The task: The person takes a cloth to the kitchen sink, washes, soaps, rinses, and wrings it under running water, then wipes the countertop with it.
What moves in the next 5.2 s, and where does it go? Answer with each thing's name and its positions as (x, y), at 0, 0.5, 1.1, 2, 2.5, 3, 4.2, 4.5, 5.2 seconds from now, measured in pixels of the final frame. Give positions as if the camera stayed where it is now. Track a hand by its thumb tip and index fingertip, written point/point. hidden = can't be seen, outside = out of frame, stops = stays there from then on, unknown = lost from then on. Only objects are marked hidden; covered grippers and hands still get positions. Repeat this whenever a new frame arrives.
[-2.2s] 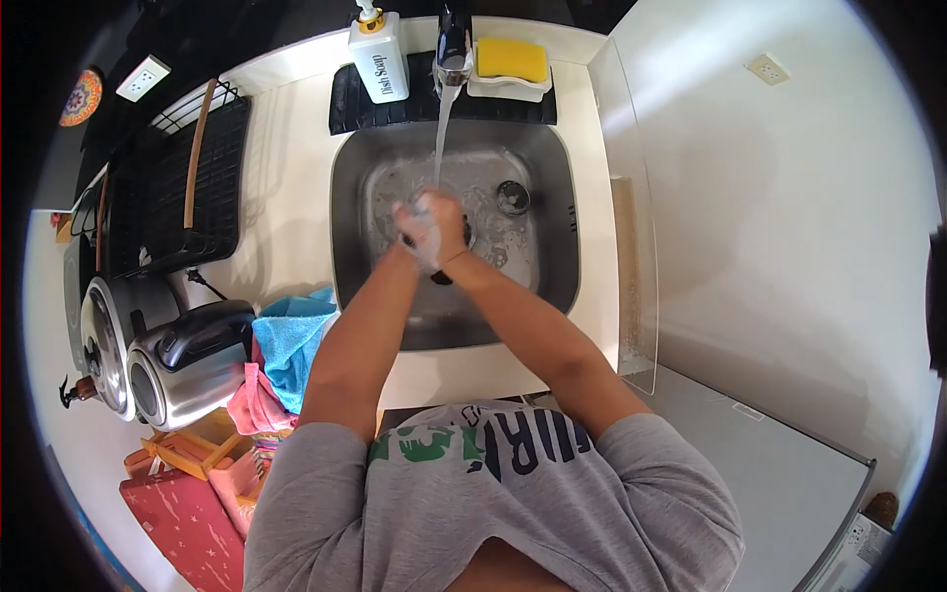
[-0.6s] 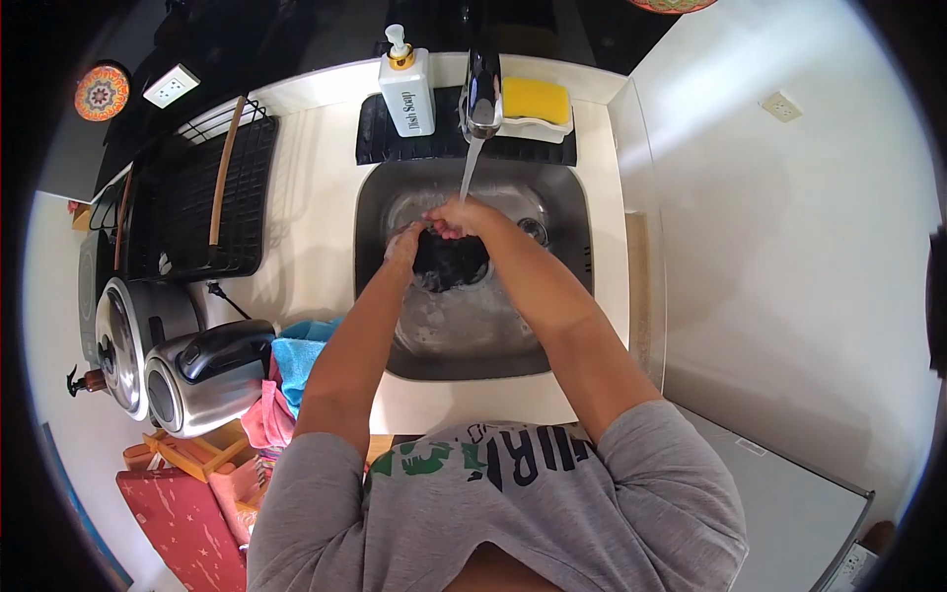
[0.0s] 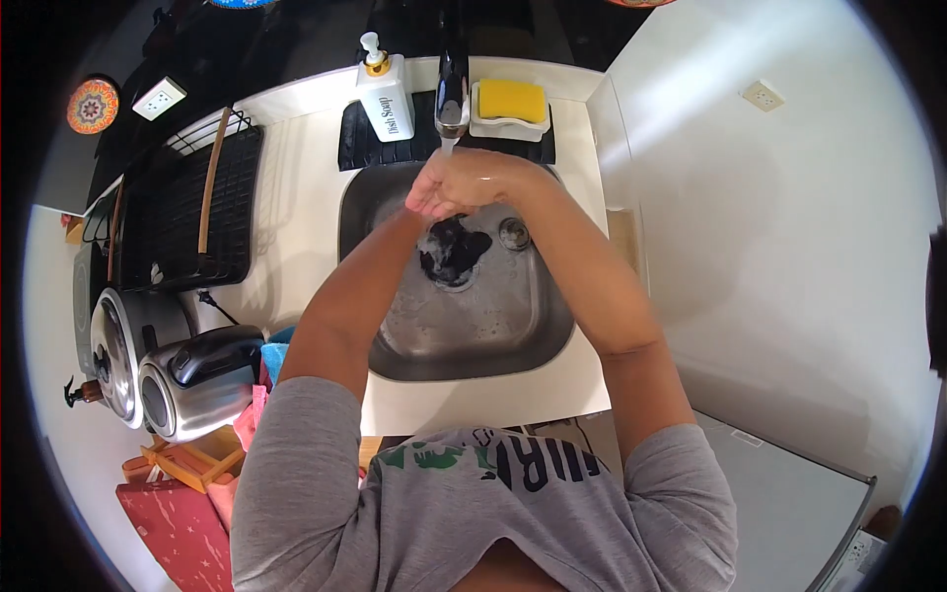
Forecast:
dark navy cloth: (453, 249) (453, 239) (416, 199) (426, 239) (396, 195) (435, 243) (430, 230) (425, 242) (410, 214)
left hand: (473, 191)/(472, 174) (446, 195)/(450, 188) (401, 156)/(426, 104) (442, 172)/(429, 127) (346, 115)/(339, 49) (438, 192)/(431, 146) (438, 187)/(423, 135) (430, 148)/(429, 126) (416, 201)/(430, 197)
right hand: (443, 214)/(417, 209) (444, 177)/(439, 163) (450, 220)/(465, 216) (437, 172)/(428, 157) (449, 204)/(444, 201) (425, 184)/(425, 172) (409, 174)/(418, 161) (426, 173)/(419, 164) (396, 217)/(401, 211)

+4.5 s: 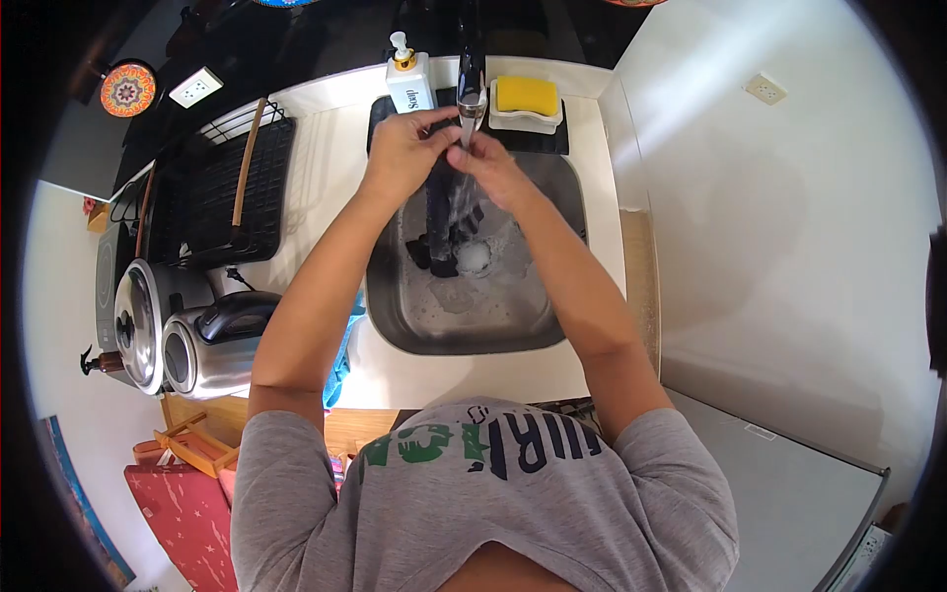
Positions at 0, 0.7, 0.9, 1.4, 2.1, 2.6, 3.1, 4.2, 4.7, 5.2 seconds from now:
dark navy cloth: (447, 215) (433, 198) (459, 228) (454, 217) (412, 178) (447, 211) (454, 233) (439, 226) (444, 243) (444, 211)
left hand: (452, 130)/(451, 112) (439, 188)/(452, 186) (443, 190)/(455, 190) (466, 183)/(462, 163) (368, 133)/(385, 115) (436, 180)/(454, 184) (449, 224)/(445, 220) (421, 187)/(441, 186) (436, 179)/(454, 188) (460, 170)/(440, 172)
right hand: (448, 153)/(442, 147) (420, 195)/(425, 191) (445, 176)/(452, 176) (456, 170)/(452, 154) (459, 187)/(456, 185) (435, 175)/(443, 185) (451, 177)/(465, 176) (429, 199)/(428, 197) (432, 178)/(436, 181) (460, 150)/(451, 154)

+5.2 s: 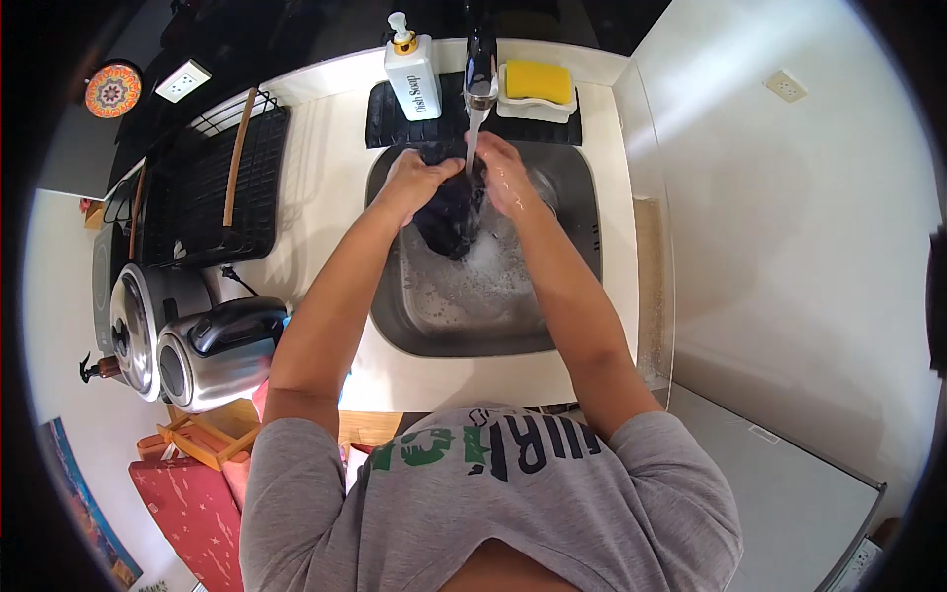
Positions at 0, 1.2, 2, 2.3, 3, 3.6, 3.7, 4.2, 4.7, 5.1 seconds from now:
dark navy cloth: (448, 207) (446, 190) (449, 188) (439, 196) (459, 212) (450, 182) (446, 179) (445, 207) (440, 192) (453, 188)
left hand: (466, 163)/(444, 165) (452, 178)/(464, 182) (444, 189)/(468, 193) (444, 190)/(460, 188) (472, 183)/(468, 159) (464, 135)/(471, 130) (455, 127)/(468, 119) (442, 181)/(463, 192) (439, 172)/(466, 173) (442, 175)/(466, 178)
right hand: (466, 141)/(456, 144) (443, 184)/(457, 175) (445, 188)/(453, 177) (430, 194)/(440, 187) (464, 167)/(459, 147) (483, 175)/(462, 188) (476, 187)/(451, 198) (440, 195)/(445, 192) (433, 190)/(444, 184) (440, 185)/(452, 182)

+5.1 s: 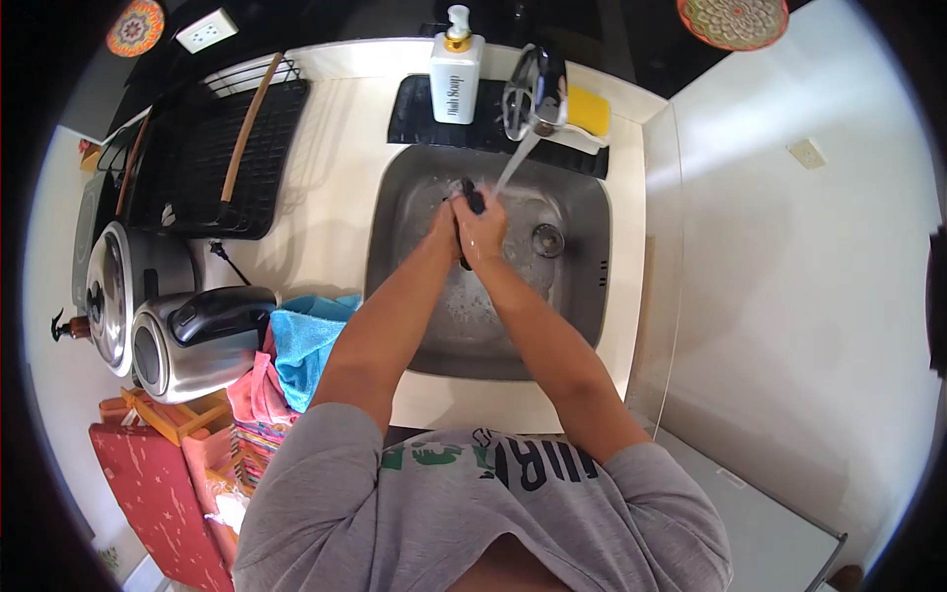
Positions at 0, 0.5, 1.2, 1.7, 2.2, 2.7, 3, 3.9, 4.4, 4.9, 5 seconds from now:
dark navy cloth: (471, 201) (485, 217) (482, 214) (466, 221) (478, 218) (473, 226) (468, 220) (493, 218) (487, 219) stops
left hand: (461, 185)/(485, 192) (490, 200)/(485, 208) (439, 161)/(483, 169) (474, 194)/(490, 194) (466, 190)/(483, 200) (455, 194)/(470, 206) (475, 239)/(428, 184) (485, 219)/(473, 161) (449, 174)/(486, 174) (483, 206)/(491, 190) (462, 199)/(470, 187)
right hand: (460, 196)/(472, 195) (510, 173)/(509, 183) (511, 186)/(473, 177) (470, 191)/(486, 192) (473, 186)/(484, 192) (479, 184)/(497, 190) (488, 180)/(501, 180) (510, 203)/(494, 206) (531, 192)/(504, 191) (523, 195)/(496, 193) (522, 191)/(504, 191)

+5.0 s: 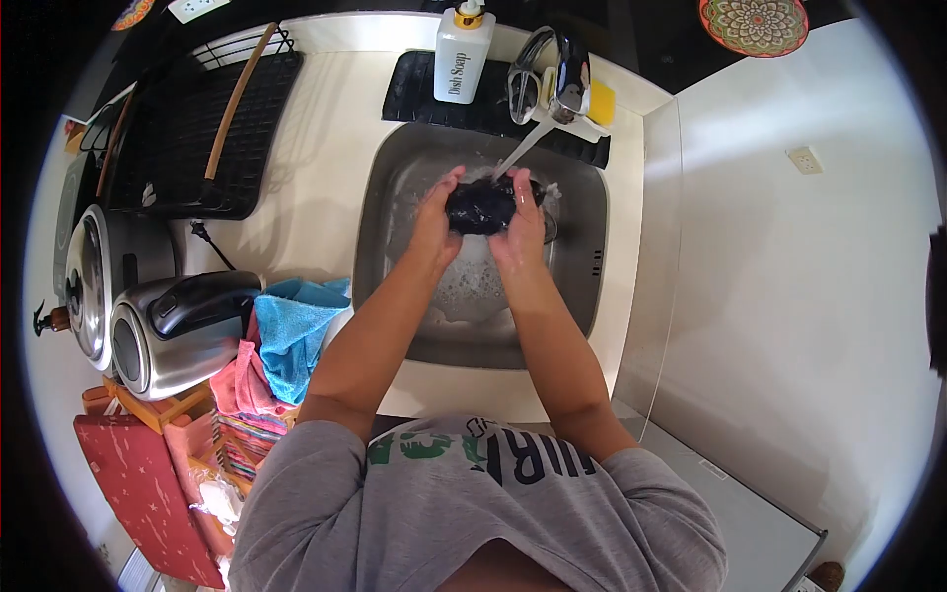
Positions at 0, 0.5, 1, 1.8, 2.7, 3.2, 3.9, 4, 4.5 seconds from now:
dark navy cloth: (481, 206) (460, 273) (484, 276) (521, 282) (416, 239) (316, 128) (543, 389) (583, 376) (628, 161)
light blue cloth: (296, 329) (296, 329) (296, 329) (296, 329) (295, 323) (251, 367) (284, 367) (285, 365) (293, 350)
pink cloth: (240, 380) (240, 380) (240, 380) (240, 380) (238, 385) (216, 387) (231, 390) (231, 389) (248, 380)
left hand: (460, 182)/(469, 170) (510, 247)/(528, 245) (483, 284)/(491, 285) (524, 219)/(527, 242) (309, 352)/(300, 313) (257, 377)/(236, 354) (266, 368)/(254, 334) (270, 368)/(258, 333) (278, 358)/(264, 320)
right hand: (524, 177)/(505, 175) (424, 286)/(441, 289) (414, 319)/(408, 312) (523, 301)/(532, 268) (419, 223)/(425, 179) (287, 146)/(290, 109) (530, 399)/(551, 376) (573, 379)/(602, 362) (630, 153)/(646, 136)

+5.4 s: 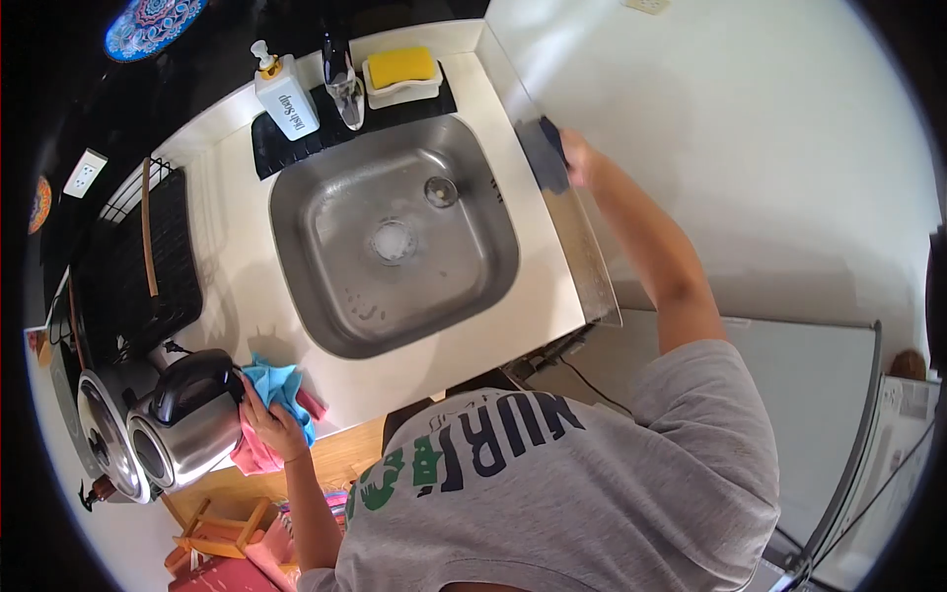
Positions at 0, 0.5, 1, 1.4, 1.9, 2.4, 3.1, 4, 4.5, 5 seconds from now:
dark navy cloth: (545, 154) (619, 328) (500, 49) (553, 136) (606, 376) (384, 245) (374, 187) (336, 205) (352, 198) (337, 199)
light blue cloth: (278, 395) (281, 358) (286, 350) (288, 349) (295, 355) (261, 359) (261, 359) (261, 359) (261, 359) hidden
pink cloth: (260, 444) (256, 424) (259, 427) (261, 429) (257, 429) stops
left hand: (268, 402)/(245, 376) (277, 378)/(236, 353) (286, 371)/(253, 345) (279, 360)/(256, 335) (273, 370)/(253, 341) (347, 216)/(377, 211) (380, 165)/(343, 145) (338, 150)/(333, 126) (360, 153)/(359, 134) (352, 149)/(353, 132)
right hand: (543, 128)/(530, 143) (619, 306)/(608, 305) (493, 55)/(473, 42) (528, 171)/(532, 166) (596, 370)/(590, 367) (393, 187)/(385, 182) (346, 110)/(351, 126) (268, 49)/(237, 56) (258, 60)/(243, 60) outside

